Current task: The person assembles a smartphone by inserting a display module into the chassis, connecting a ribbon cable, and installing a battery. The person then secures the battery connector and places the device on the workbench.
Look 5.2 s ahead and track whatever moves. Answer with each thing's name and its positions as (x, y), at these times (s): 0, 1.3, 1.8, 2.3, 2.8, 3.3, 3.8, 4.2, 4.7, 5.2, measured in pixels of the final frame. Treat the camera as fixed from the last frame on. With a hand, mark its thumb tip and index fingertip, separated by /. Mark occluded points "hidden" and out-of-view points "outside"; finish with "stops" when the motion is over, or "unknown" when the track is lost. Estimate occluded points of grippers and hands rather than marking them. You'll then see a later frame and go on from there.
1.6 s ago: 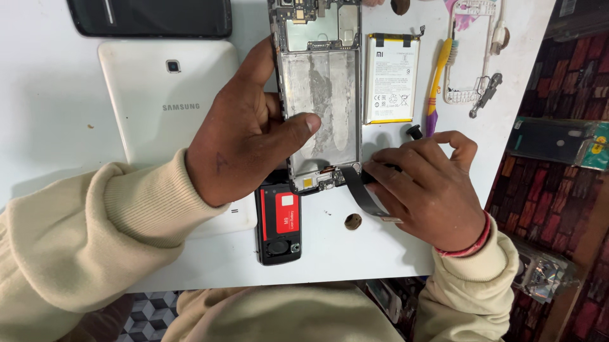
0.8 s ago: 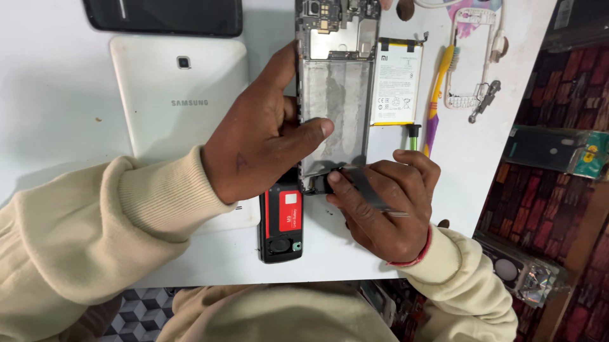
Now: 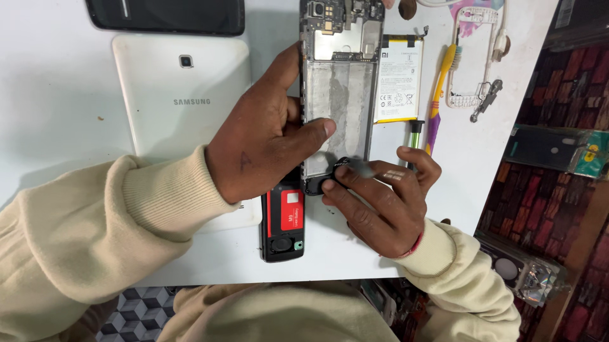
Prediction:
opened smartphone chassis with ribbon cable: (340, 93) (340, 93) (362, 81) (360, 83) (368, 88) (353, 82) (353, 86) (352, 80) (345, 88) (370, 96)
small black speaker module: (327, 184) (333, 185) (348, 171) (347, 173) (344, 177) (342, 173) (341, 176) (342, 171) (348, 173) (341, 180)
left hand: (326, 128)/(326, 45) (332, 127)/(316, 31) (338, 165)/(295, 10) (328, 168)/(296, 15) (339, 177)/(309, 32) (339, 172)/(305, 24) (342, 175)/(295, 31) (338, 170)/(301, 22) (336, 175)/(310, 34) (342, 181)/(333, 57)
right hand: (319, 199)/(324, 188) (366, 172)/(362, 126) (376, 162)/(372, 130) (369, 165)/(373, 121) (369, 171)/(377, 127) (369, 174)/(352, 155) (370, 178)/(355, 191) (374, 171)/(349, 169) (370, 169)/(384, 105) (357, 183)/(361, 154)

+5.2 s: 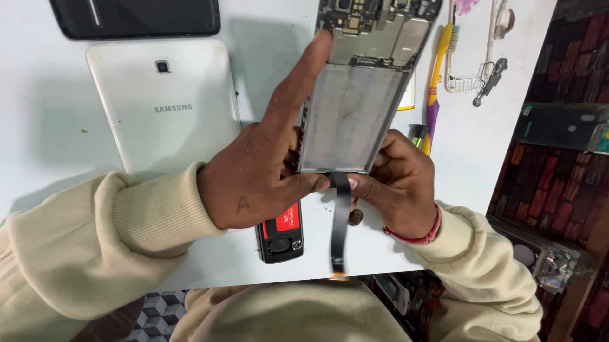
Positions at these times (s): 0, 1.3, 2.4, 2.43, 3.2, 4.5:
opened smartphone chassis with ribbon cable: (357, 87) (362, 90) (365, 92) (363, 87) (366, 87) (334, 83)
left hand: (332, 180)/(308, 50) (313, 182)/(309, 59) (316, 183)/(302, 62) (316, 182)/(300, 58) (307, 184)/(304, 59) (307, 167)/(342, 94)
right hand: (351, 179)/(354, 148) (351, 183)/(354, 150) (350, 189)/(344, 152) (350, 189)/(346, 151) (359, 176)/(352, 154) (353, 199)/(355, 162)

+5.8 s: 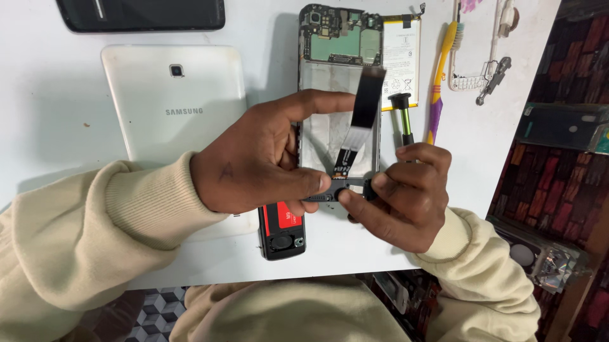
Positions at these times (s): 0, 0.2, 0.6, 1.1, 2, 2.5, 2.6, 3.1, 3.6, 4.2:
opened smartphone chassis with ribbon cable: (339, 101) (345, 92) (355, 95) (366, 124) (393, 160) (384, 139) (381, 143) (362, 125) (350, 94) (322, 89)
left hand: (322, 179)/(344, 104) (318, 187)/(348, 91) (311, 196)/(342, 109) (320, 198)/(357, 147) (337, 205)/(394, 173) (320, 190)/(349, 150) (320, 183)/(344, 143) (317, 191)/(305, 113) (326, 190)/(262, 69) (303, 135)/(242, 12)
right hand: (340, 206)/(339, 201) (342, 204)/(340, 204) (374, 207)/(377, 187) (369, 195)/(364, 162) (359, 193)/(355, 167) (357, 199)/(358, 165) (357, 201)/(357, 165) (358, 192)/(354, 174) (366, 193)/(349, 178) (363, 180)/(359, 146)

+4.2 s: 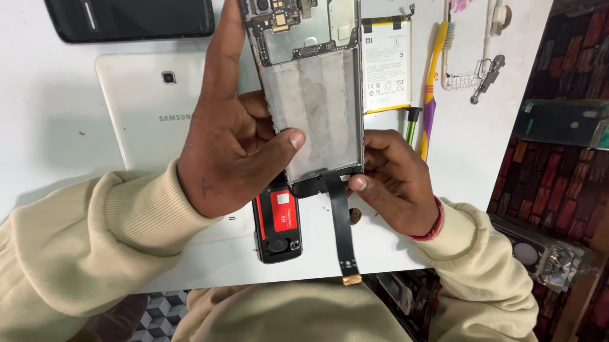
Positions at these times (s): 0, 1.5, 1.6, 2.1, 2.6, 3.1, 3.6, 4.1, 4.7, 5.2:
opened smartphone chassis with ribbon cable: (312, 87) (317, 101) (318, 102) (318, 104) (328, 108) (322, 106) (329, 98) (340, 94) (334, 94) (327, 91)
small black speaker module: (324, 182) (324, 193) (325, 195) (327, 194) (347, 188) (335, 187) (334, 191) (330, 188) stops
white Samsung tablet: (178, 144) (178, 144) (178, 144) (178, 144) (178, 144) (198, 156) stops
left hand: (293, 135)/(228, 12) (302, 135)/(248, 2) (303, 136)/(249, 9) (303, 137)/(250, 17) (333, 190)/(256, 17) (328, 187)/(257, 25) (330, 191)/(256, 29) (309, 176)/(252, 42) (315, 178)/(262, 32) (316, 180)/(256, 28)
right hand: (357, 178)/(353, 145) (335, 201)/(331, 193) (336, 202)/(335, 193) (334, 196)/(336, 194) (351, 189)/(357, 187) (337, 188)/(341, 189) (341, 199)/(343, 199) (342, 187)/(356, 197) (390, 171)/(417, 129) (368, 173)/(369, 110)

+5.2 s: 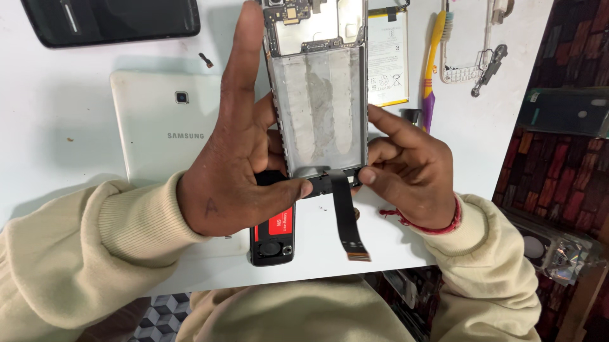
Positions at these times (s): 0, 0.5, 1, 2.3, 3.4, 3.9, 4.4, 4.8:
opened smartphone chassis with ribbon cable: (320, 87) (318, 89) (328, 87) (343, 81) (348, 89) (341, 76) (347, 83) (345, 83)
small black speaker module: (325, 183) (322, 183) (324, 183) (320, 177) (327, 181) (325, 170) stops
left hand: (309, 181)/(241, 24) (310, 177)/(258, 30) (309, 176)/(252, 32) (315, 184)/(266, 37) (318, 174)/(300, 54) (322, 168)/(282, 32) (299, 172)/(288, 50) (308, 174)/(290, 46)
right hand: (365, 171)/(366, 106) (360, 173)/(357, 117) (357, 170)/(343, 156) (348, 181)/(343, 150) (349, 184)/(342, 152) (357, 168)/(364, 112) (353, 167)/(353, 124) (351, 168)/(353, 126)

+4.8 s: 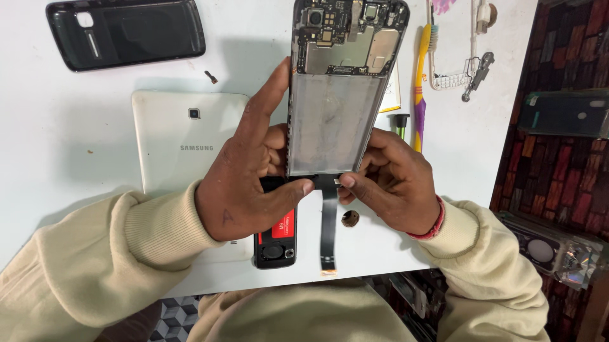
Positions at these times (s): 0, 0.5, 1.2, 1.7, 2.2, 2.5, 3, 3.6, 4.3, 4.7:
opened smartphone chassis with ribbon cable: (337, 95) (337, 95) (331, 112) (332, 119) (332, 120) (325, 113) (315, 105) (318, 110) (320, 112) (323, 112)
small black speaker module: (319, 181) (319, 180) (320, 197) (321, 198) (322, 199) (321, 196) stops
green and black screwdriver: (401, 131) (401, 131) (401, 131) (401, 131) (418, 155) (418, 111) (477, 96) (509, 119) (475, 108) (424, 111)
left hand: (304, 184)/(280, 64) (302, 179)/(278, 64) (307, 185)/(288, 60) (299, 182)/(287, 65) (297, 182)/(285, 67) (296, 178)/(273, 61) (292, 173)/(258, 55) (295, 173)/(263, 59) (294, 175)/(266, 61) (297, 176)/(268, 62)
right hand: (348, 176)/(348, 135) (346, 176)/(349, 131) (343, 195)/(343, 143) (349, 176)/(369, 106) (418, 162)/(470, 130) (419, 121)/(426, 97) (472, 100)/(470, 81) (545, 83)/(549, 79) (484, 75)/(488, 58) (446, 106)/(456, 72)

